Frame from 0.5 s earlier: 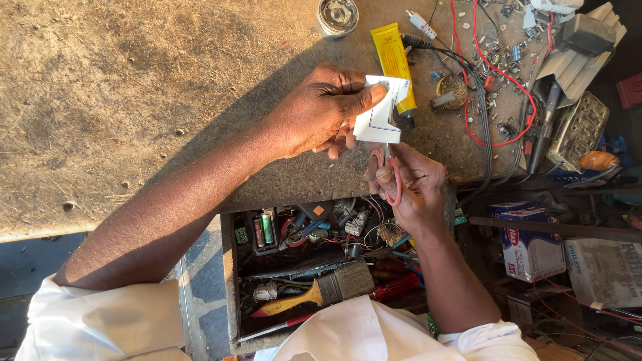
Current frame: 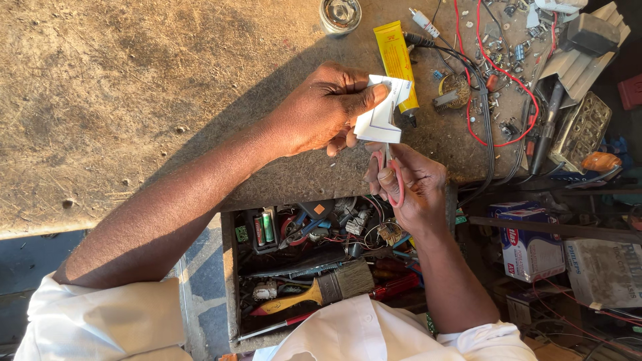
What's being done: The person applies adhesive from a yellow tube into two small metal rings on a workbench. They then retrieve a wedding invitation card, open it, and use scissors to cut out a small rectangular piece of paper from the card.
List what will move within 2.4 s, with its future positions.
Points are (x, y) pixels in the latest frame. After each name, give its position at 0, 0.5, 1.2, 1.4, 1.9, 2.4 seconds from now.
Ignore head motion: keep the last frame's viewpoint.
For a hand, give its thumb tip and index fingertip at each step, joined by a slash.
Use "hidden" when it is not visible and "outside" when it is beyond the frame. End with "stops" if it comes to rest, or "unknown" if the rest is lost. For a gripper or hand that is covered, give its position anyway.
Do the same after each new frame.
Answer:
left hand: (386, 89)/(390, 109) (383, 85)/(384, 112) (382, 90)/(377, 124) (381, 91)/(375, 122) (383, 91)/(380, 102) (379, 94)/(376, 103)

